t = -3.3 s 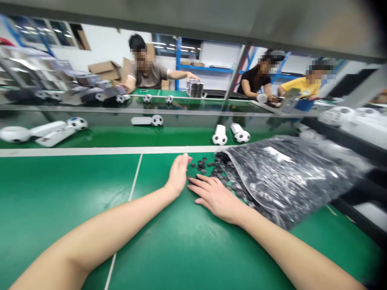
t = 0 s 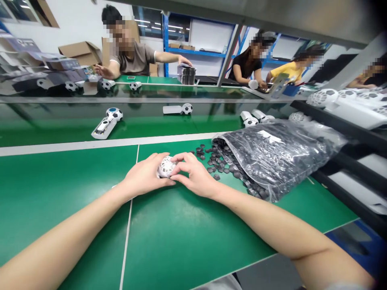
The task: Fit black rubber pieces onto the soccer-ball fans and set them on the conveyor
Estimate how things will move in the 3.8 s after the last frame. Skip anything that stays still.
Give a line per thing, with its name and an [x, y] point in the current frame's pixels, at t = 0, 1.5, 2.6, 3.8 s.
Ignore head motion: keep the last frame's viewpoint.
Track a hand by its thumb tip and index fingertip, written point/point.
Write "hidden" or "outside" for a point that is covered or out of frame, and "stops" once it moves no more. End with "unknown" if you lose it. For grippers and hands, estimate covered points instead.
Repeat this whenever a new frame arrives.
white soccer-ball handheld fan: [158, 171] [161, 164] [162, 167] [176, 164]
left hand: [175, 182]/[170, 156] [163, 178]/[173, 156] [177, 181]/[175, 162] [176, 186]/[182, 165]
right hand: [172, 177]/[173, 177] [185, 166]/[183, 168] [175, 173]/[173, 157] [184, 174]/[176, 179]

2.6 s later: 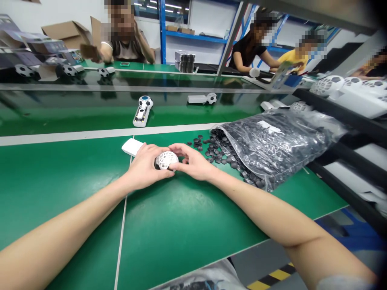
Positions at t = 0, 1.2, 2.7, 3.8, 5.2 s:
white soccer-ball handheld fan: [154, 156] [167, 154] [170, 154] [177, 159] [178, 158]
left hand: [173, 172]/[171, 153] [172, 177]/[178, 156] [179, 173]/[177, 156] [174, 174]/[174, 161] [172, 174]/[173, 160]
right hand: [171, 164]/[169, 148] [180, 165]/[172, 170] [198, 148]/[197, 147] [172, 171]/[173, 173] [172, 170]/[175, 170]

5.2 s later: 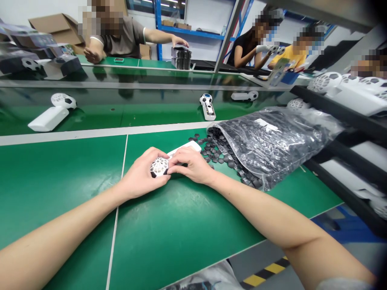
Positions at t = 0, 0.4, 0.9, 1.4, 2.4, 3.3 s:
white soccer-ball handheld fan: [172, 159] [172, 160] [171, 160] [167, 155] [138, 111] [151, 109]
left hand: [167, 175]/[168, 160] [166, 175]/[168, 161] [166, 174]/[167, 160] [156, 172]/[158, 142] [145, 127]/[134, 113] [154, 142]/[148, 144]
right hand: [167, 171]/[170, 171] [164, 172]/[168, 173] [166, 165]/[173, 164] [194, 165]/[191, 165] [186, 163]/[190, 167] [180, 163]/[185, 167]

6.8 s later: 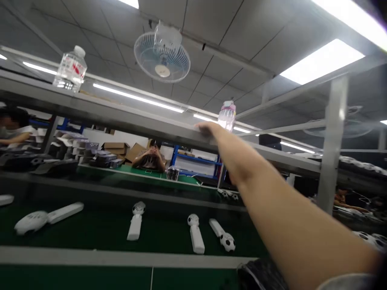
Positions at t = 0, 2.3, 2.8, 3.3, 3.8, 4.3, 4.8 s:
white soccer-ball handheld fan: [48, 217] [48, 217] [48, 217] [48, 217] [48, 217] [48, 217] [146, 226]
black smartphone: hidden [207, 120] [207, 119] [207, 129] hidden hidden hidden

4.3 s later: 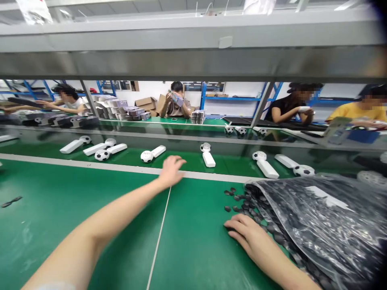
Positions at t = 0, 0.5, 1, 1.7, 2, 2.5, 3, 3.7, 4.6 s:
white soccer-ball handheld fan: [153, 153] [154, 153] [183, 198] [199, 212] [202, 215] [201, 216] [201, 216] [192, 205] [193, 202]
left hand: [184, 173]/[185, 163] [161, 162]/[160, 158] [196, 224]/[199, 200] [224, 231]/[217, 199] [224, 238]/[221, 201] [225, 235]/[222, 202] [225, 231]/[224, 206] [200, 211]/[218, 199] [225, 231]/[217, 199]
right hand: [233, 231]/[225, 228] [235, 227]/[230, 226] [235, 225]/[231, 225] [232, 216]/[224, 216] [221, 223]/[220, 224] [221, 226]/[220, 228] [219, 226]/[220, 205] [230, 206]/[226, 206] [224, 220]/[222, 220]

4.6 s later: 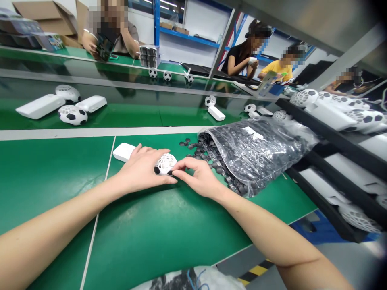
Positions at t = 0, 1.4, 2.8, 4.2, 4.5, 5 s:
white soccer-ball handheld fan: [150, 160] [163, 163] [167, 156] [172, 162] [171, 163] [168, 160]
small black rubber piece: [171, 172] [163, 182] hidden hidden hidden hidden
left hand: [176, 181]/[170, 153] [172, 191]/[179, 166] [167, 179]/[173, 159] [166, 177]/[167, 163] [166, 179]/[169, 162] [159, 173]/[162, 157]
right hand: [175, 172]/[173, 172] [195, 156]/[195, 155] [193, 156]/[194, 156] [163, 175]/[167, 176] [162, 176]/[167, 175] [170, 161]/[173, 159]

